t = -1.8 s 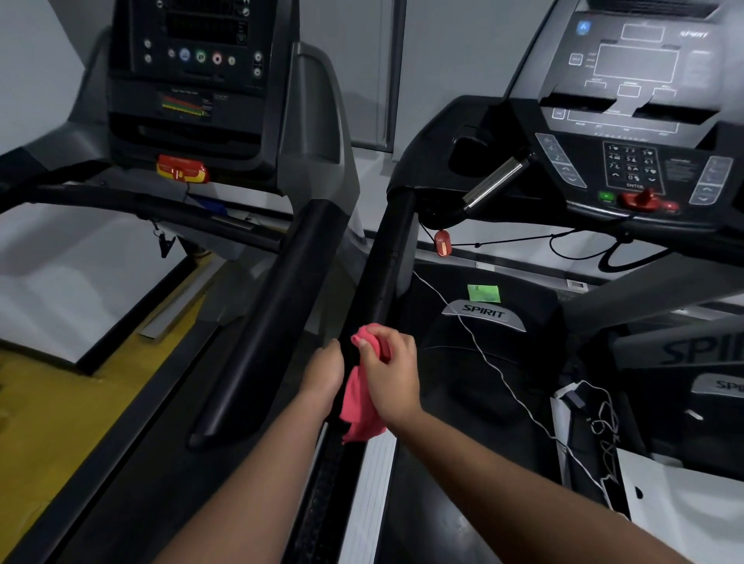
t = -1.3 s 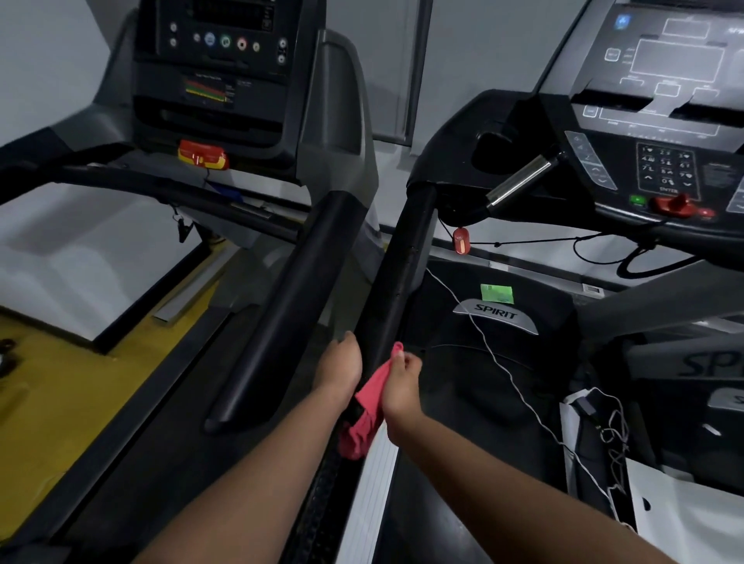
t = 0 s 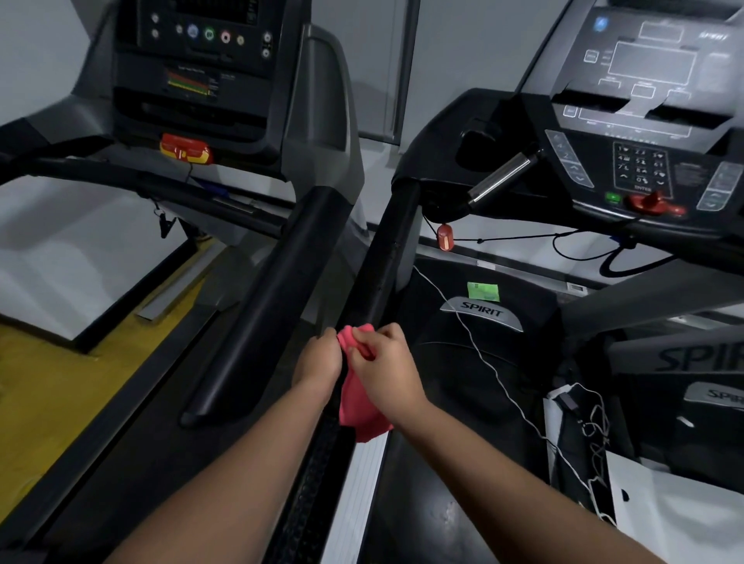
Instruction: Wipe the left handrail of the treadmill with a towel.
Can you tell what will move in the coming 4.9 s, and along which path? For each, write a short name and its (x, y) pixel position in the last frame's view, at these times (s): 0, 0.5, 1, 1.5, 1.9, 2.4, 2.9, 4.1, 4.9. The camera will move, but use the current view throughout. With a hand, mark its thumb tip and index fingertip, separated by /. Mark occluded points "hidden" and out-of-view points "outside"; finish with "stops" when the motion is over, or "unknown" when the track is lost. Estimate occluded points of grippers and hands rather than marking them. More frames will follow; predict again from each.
pink towel: (359, 393) (358, 389) (356, 364) (364, 343) (361, 355) (375, 338) (359, 363) (352, 384) (365, 395)
left hand: (327, 332)/(339, 345) (329, 331)/(339, 343) (328, 332)/(339, 342) (317, 338)/(324, 344) (311, 342)/(323, 342) (299, 341)/(311, 333) (328, 319)/(327, 330) (310, 318)/(321, 332) (323, 324)/(325, 337)
right hand: (353, 342)/(350, 330) (345, 327)/(346, 316) (352, 324)/(352, 320) (357, 309)/(362, 305) (326, 339)/(329, 357) (314, 327)/(321, 333) (376, 334)/(371, 329) (348, 331)/(368, 331) (355, 331)/(338, 342)

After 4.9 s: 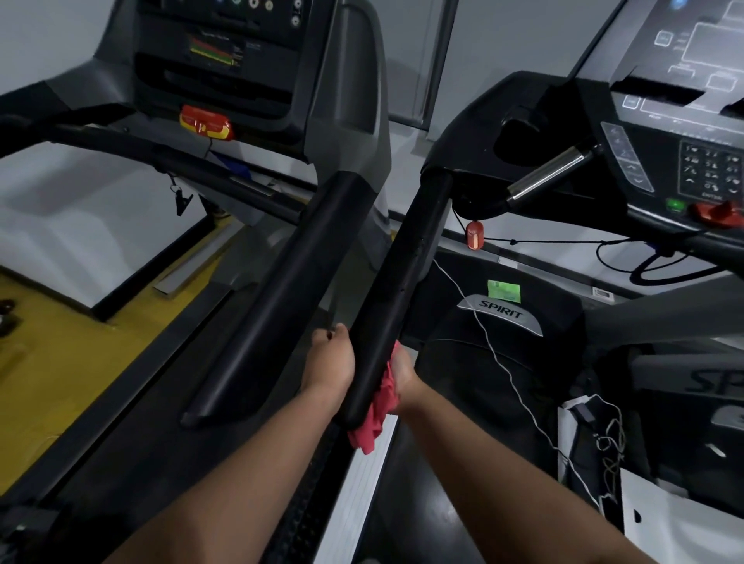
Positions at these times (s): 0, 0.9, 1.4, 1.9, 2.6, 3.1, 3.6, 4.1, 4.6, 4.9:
pink towel: (378, 404) (395, 327) (420, 348) (432, 339) (386, 373) (367, 416) (393, 358) (389, 399) (389, 368) (374, 366)
left hand: (338, 324)/(339, 336) (298, 345)/(302, 341) (323, 324)/(336, 320) (336, 344)/(347, 340) (364, 316)/(350, 328) (358, 314)/(345, 326) (347, 307)/(336, 322) (346, 307)/(346, 325) (367, 316)/(387, 298) (369, 314)/(365, 305)
right hand: (372, 333)/(353, 345) (335, 313)/(336, 301) (343, 320)/(346, 332) (350, 319)/(359, 315) (406, 330)/(397, 327) (376, 339)/(351, 346) (394, 318)/(365, 319) (402, 338)/(384, 343) (377, 312)/(364, 318) (411, 322)/(406, 295)

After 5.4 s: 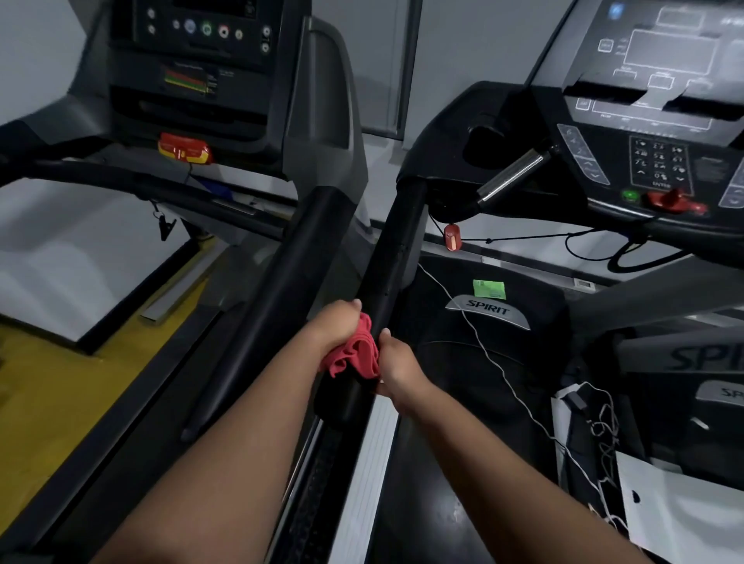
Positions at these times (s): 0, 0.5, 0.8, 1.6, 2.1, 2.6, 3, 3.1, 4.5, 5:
pink towel: (355, 351) (342, 345) (360, 369) (376, 340) (364, 319) (364, 307) (354, 302) (350, 316) (353, 309) (340, 316)
left hand: (356, 300)/(357, 320) (341, 319)/(357, 340) (352, 315)/(363, 336) (358, 305)/(379, 312) (338, 311)/(343, 312) (331, 308)/(342, 313) (328, 304)/(342, 312) (326, 305)/(338, 313) (321, 328)/(328, 325) (344, 330)/(364, 338)
right hand: (384, 329)/(355, 349) (384, 325)/(375, 342) (386, 327)/(368, 349) (366, 332)/(370, 297) (372, 329)/(361, 296) (367, 308)/(362, 299) (352, 301)/(347, 297) (353, 316)/(341, 305) (361, 323)/(356, 315) (338, 310)/(349, 317)

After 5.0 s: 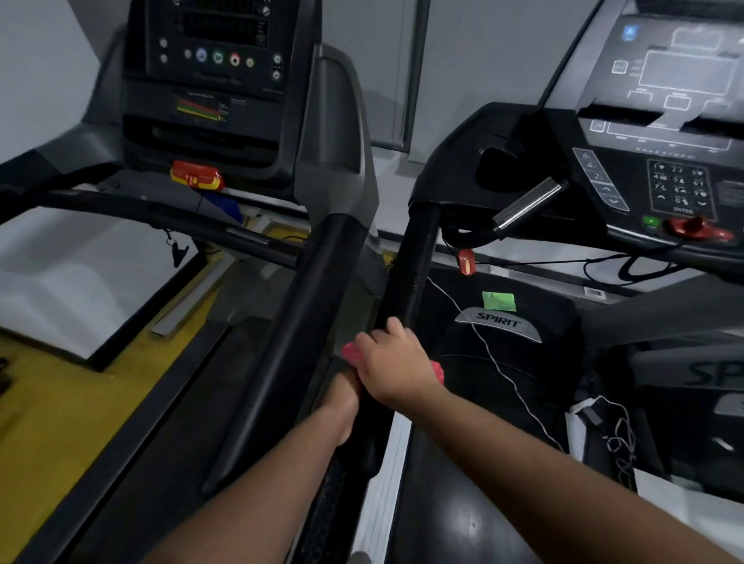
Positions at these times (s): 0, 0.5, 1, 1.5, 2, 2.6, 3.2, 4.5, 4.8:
pink towel: (358, 355) (413, 348) (409, 347) (410, 381) (362, 338) (395, 338) (419, 354) (399, 339) (402, 341)
left hand: (361, 366)/(382, 374) (358, 377)/(374, 373) (358, 378)/(378, 387) (351, 349)/(349, 354) (355, 346)/(353, 353) (355, 352)/(347, 357) (334, 356)/(344, 355) (363, 339)/(363, 351) (361, 341)/(361, 353)
right hand: (357, 349)/(367, 355) (354, 335)/(351, 321) (416, 344)/(416, 344) (414, 338)/(410, 346) (394, 343)/(367, 346) (397, 335)/(396, 339) (344, 339)/(354, 335) (402, 325)/(405, 334) (404, 330)/(411, 340)

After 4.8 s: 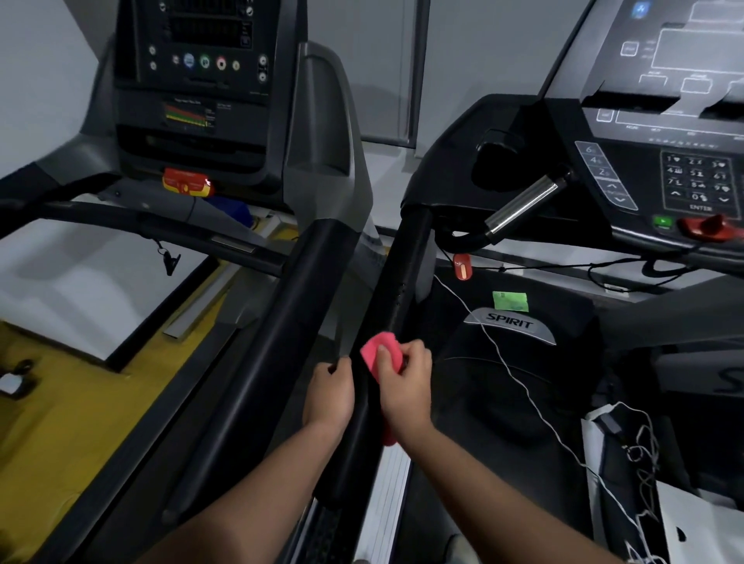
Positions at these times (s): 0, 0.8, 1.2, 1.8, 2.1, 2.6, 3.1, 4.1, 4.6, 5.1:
pink towel: (381, 357) (393, 404) (386, 405) (383, 375) (359, 353) (368, 344) (343, 342) (368, 360) (392, 327) (387, 335)
left hand: (341, 355)/(344, 367) (348, 354)/(350, 355) (365, 349)/(376, 338) (405, 330)/(355, 304) (362, 320)/(379, 344) (380, 305)/(386, 331) (351, 328)/(372, 349) (367, 322)/(372, 344) (384, 314)/(366, 301) (360, 311)/(361, 324)
right hand: (384, 344)/(390, 356) (393, 348)/(395, 356) (371, 336)/(364, 323) (414, 330)/(389, 348) (404, 337)/(380, 346) (403, 332)/(394, 339) (416, 338)/(388, 356) (403, 382)/(384, 370) (396, 333)/(386, 328) (391, 331)/(387, 321)

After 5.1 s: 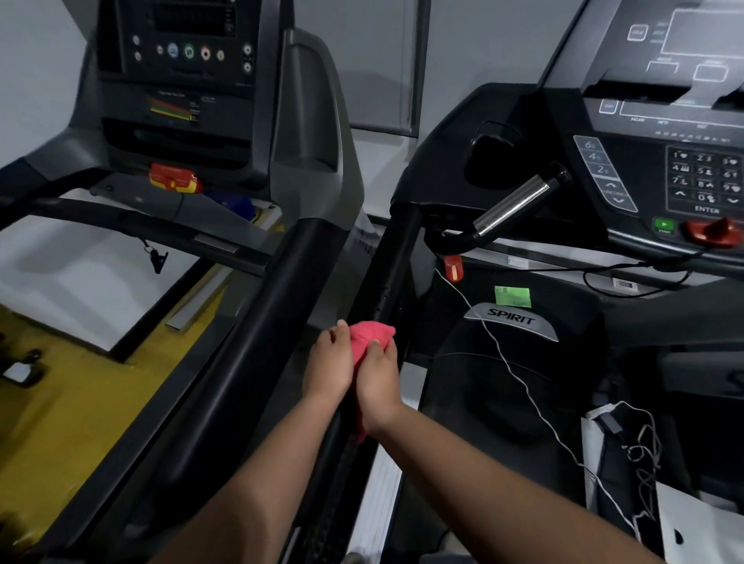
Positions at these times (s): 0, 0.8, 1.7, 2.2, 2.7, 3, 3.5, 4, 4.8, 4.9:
pink towel: (369, 342) (382, 352) (377, 336) (351, 338) (357, 311) (363, 327) (352, 338) (354, 357) (370, 395) (376, 383)
left hand: (339, 318)/(343, 329) (326, 335)/(332, 348) (314, 376)/(324, 397) (306, 387)/(314, 392) (307, 394)/(312, 394) (299, 391)/(308, 389) (304, 391)/(311, 392) (306, 382)/(320, 390) (340, 330)/(333, 340) (341, 331)/(331, 340)
right hand: (371, 338)/(369, 326) (391, 321)/(359, 334) (320, 338)/(307, 309) (316, 355)/(323, 338) (315, 366)/(332, 339) (302, 350)/(321, 341) (346, 354)/(331, 343) (342, 350)/(354, 334) (381, 349)/(360, 352) (382, 344)/(352, 345)

